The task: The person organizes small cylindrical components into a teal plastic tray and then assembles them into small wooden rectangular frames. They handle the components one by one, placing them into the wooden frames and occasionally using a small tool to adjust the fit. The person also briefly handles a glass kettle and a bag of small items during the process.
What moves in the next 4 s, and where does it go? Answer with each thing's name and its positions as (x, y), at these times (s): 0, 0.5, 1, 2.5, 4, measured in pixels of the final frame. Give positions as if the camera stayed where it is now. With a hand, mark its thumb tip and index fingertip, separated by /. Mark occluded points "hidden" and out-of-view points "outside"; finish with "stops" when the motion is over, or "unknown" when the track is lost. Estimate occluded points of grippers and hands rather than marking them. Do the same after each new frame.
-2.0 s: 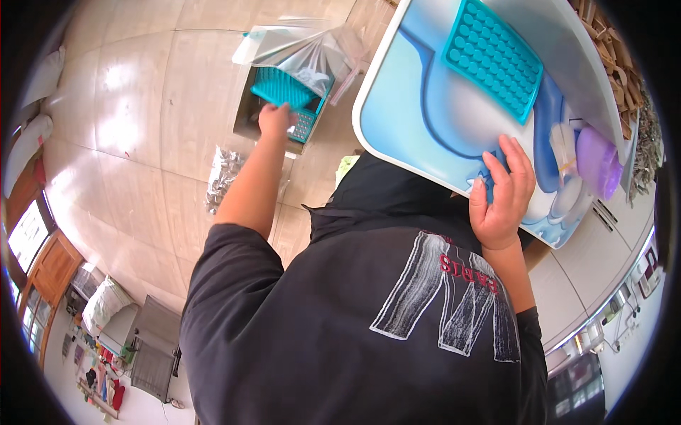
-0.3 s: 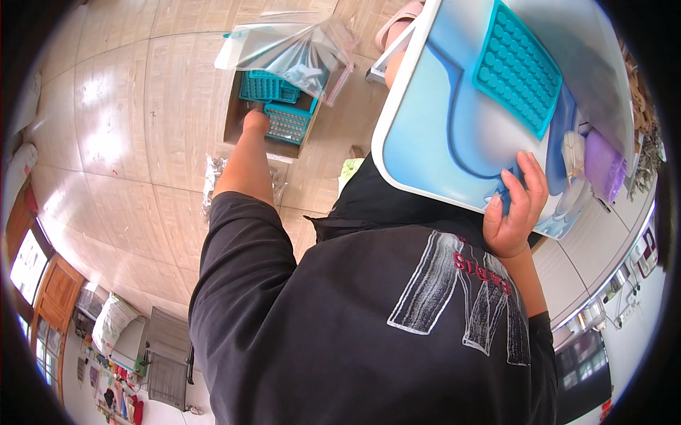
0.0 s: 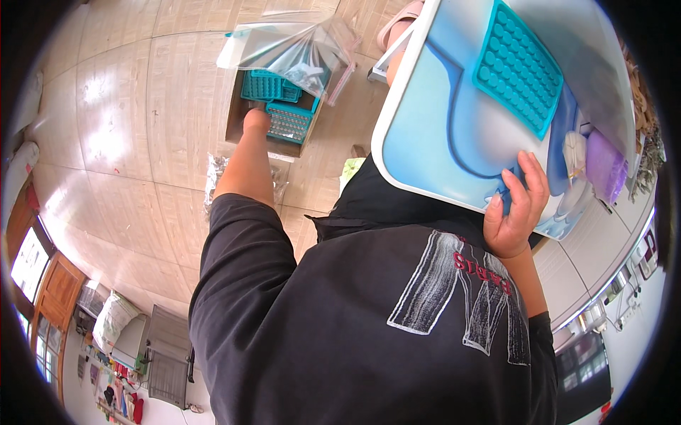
teal plastic tray: (288, 123) (288, 124) (287, 125) (222, 140) (437, 196)
left hand: (261, 116)/(264, 116) (267, 115)/(261, 113) (277, 118)/(268, 116) (167, 149)/(194, 125) (408, 187)/(407, 171)

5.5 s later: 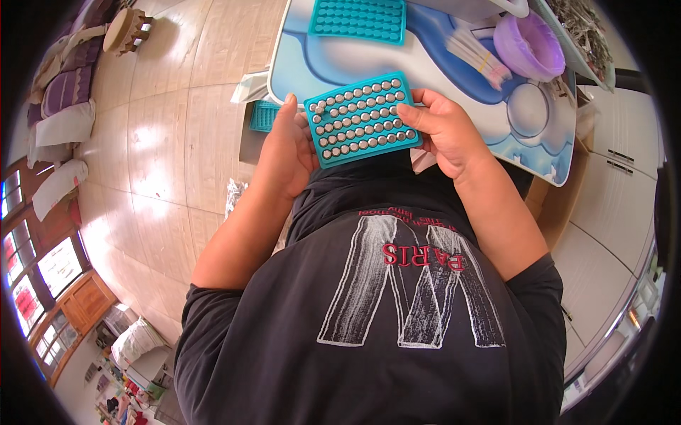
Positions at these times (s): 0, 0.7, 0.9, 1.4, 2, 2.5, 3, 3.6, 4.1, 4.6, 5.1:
teal plastic tray: (363, 119) (412, 74) (441, 64) (461, 57) (489, 80) (500, 100) (501, 103) (482, 87) (458, 76) (439, 96) (438, 94)
teal tray of button cells: hidden (355, 128) (350, 127) (243, 155) (270, 144) (282, 145) stops
left hand: (293, 97)/(334, 108) (324, 114)/(333, 115) (329, 117)/(334, 114) (240, 152)/(245, 144) (266, 151)/(267, 148) (281, 154)/(280, 151) (283, 153)/(279, 149) (277, 151)/(270, 141) (307, 52)/(305, 36) (410, 56)/(409, 62) (403, 60)/(398, 56)
right hand: (398, 104)/(394, 100) (464, 82)/(449, 72) (487, 78)/(476, 66) (501, 78)/(490, 65) (517, 94)/(497, 80) (524, 105)/(503, 93) (524, 106)/(504, 93) (512, 95)/(489, 81) (498, 90)/(488, 79) (484, 101)/(472, 94) (484, 95)/(469, 94)

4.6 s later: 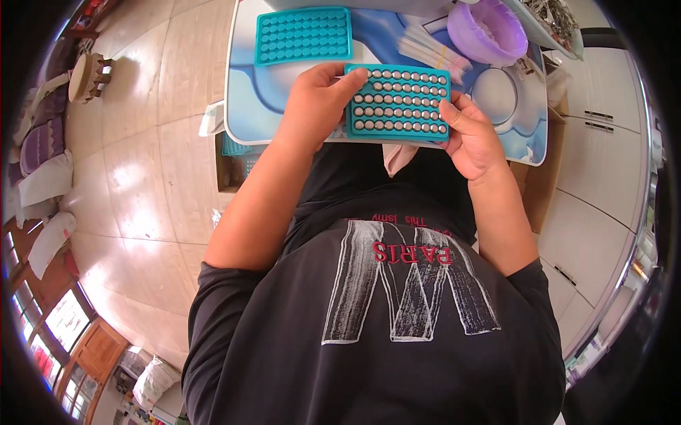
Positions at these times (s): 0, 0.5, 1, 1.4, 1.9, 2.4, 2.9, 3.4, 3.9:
teal plastic tray: (304, 36) (304, 36) (304, 36) (304, 36) (304, 36) (304, 36) (302, 35) (376, 58) (375, 131)
teal plastic tray: (398, 103) (396, 100) (394, 94) (392, 111) (380, 122) (377, 124) (376, 131) (375, 134) (382, 164)
left hand: (361, 68)/(362, 72) (354, 74)/(350, 68) (345, 71)/(347, 66) (344, 101)/(350, 83) (338, 148)/(331, 112) (338, 149)/(316, 116) (334, 154)/(321, 121) (317, 146)/(320, 132) (319, 133)/(342, 140)
right hand: (445, 99)/(433, 92) (444, 93)/(430, 92) (455, 90)/(429, 91) (450, 109)/(427, 107) (426, 107)/(422, 97) (423, 112)/(424, 95) (346, 65)/(344, 46) (420, 19)/(418, 17) (392, 78)/(392, 80)

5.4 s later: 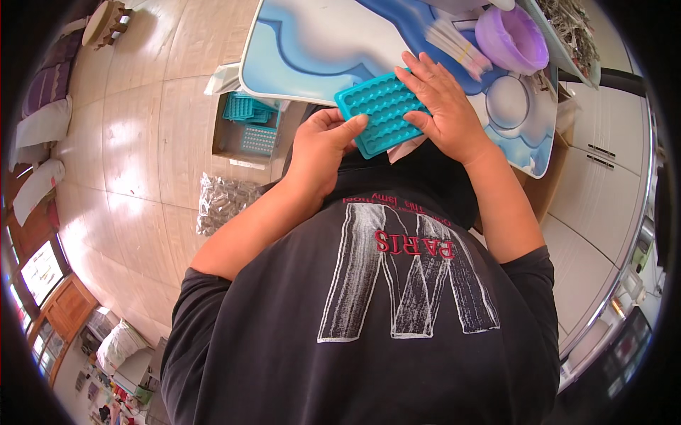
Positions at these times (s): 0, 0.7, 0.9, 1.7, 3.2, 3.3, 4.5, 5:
teal plastic tray: (384, 112) (382, 111) (386, 111) (380, 106) (394, 86) (393, 78) (390, 65) (394, 70)
teal plastic tray: hidden hidden hidden hidden (413, 113) (412, 105) (400, 42) (400, 46)
left hand: (362, 115)/(355, 115) (359, 114)/(354, 115) (357, 113)/(354, 115) (346, 115)/(341, 110) (350, 104)/(363, 81) (348, 101)/(358, 75) (378, 37)/(353, 37) (369, 25)/(338, 29)
right hand: (403, 117)/(398, 71) (402, 122)/(398, 71) (413, 109)/(405, 65) (420, 121)/(409, 99) (430, 98)/(430, 79) (430, 93)/(432, 72) (427, 45)/(432, 43) (432, 45)/(439, 45)

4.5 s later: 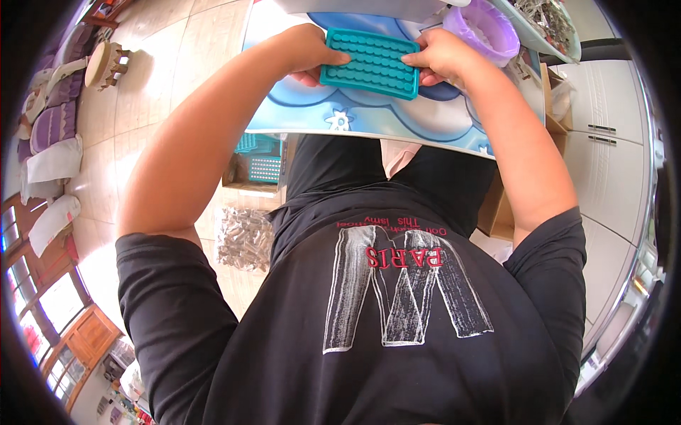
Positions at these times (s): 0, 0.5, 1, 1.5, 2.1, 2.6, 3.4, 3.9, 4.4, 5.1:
teal plastic tray: (368, 85) (373, 89) (373, 79) (372, 65) stops
teal plastic tray: (369, 63) (372, 66) (375, 48) (279, 29) (247, 166) (251, 142) (251, 142) (251, 142) hidden hidden
left hand: (352, 60)/(331, 64) (343, 49)/(317, 58) (342, 39)/(341, 35) (242, 41)/(255, 43) (227, 173)/(233, 175) (278, 157)/(282, 161) (277, 126)/(286, 123) (223, 104)/(238, 94) (207, 102)/(228, 93) (222, 98)/(232, 97)
right hand: (403, 58)/(409, 55) (406, 57)/(415, 55) (409, 46)/(425, 48) (426, 41)/(425, 45) (434, 85)/(435, 74) (435, 92)/(434, 83) (424, 110)/(423, 99) (512, 105)/(513, 96) (518, 67)/(514, 56) outside

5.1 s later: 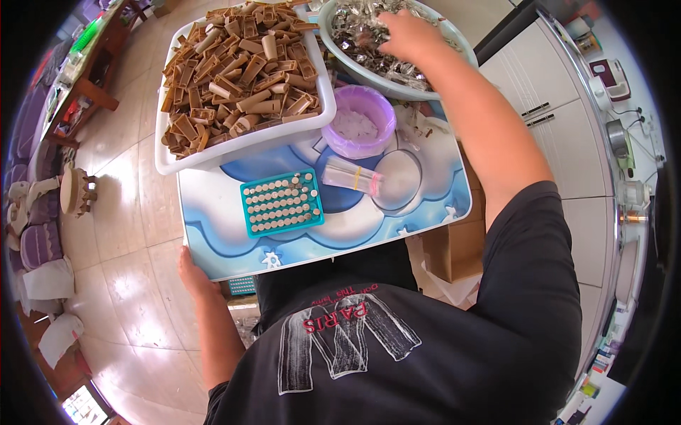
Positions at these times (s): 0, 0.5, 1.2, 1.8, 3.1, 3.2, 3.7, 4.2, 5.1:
bunch of small wired metal parts: (375, 34) (390, 26) (408, 17) (400, 26) (413, 5) (419, 4) (447, 0) outside outside
left hand: (184, 246)/(192, 240) (184, 246)/(193, 239) (183, 249)/(191, 243) (184, 245)/(194, 238) (186, 240)/(195, 234) (184, 243)/(192, 237) (185, 245)/(191, 238) (356, 110)/(324, 49) (378, 2)/(373, 4)
right hand: (390, 42)/(388, 12) outside (400, 7)/(406, 4) (387, 18)/(396, 7) outside outside outside unknown

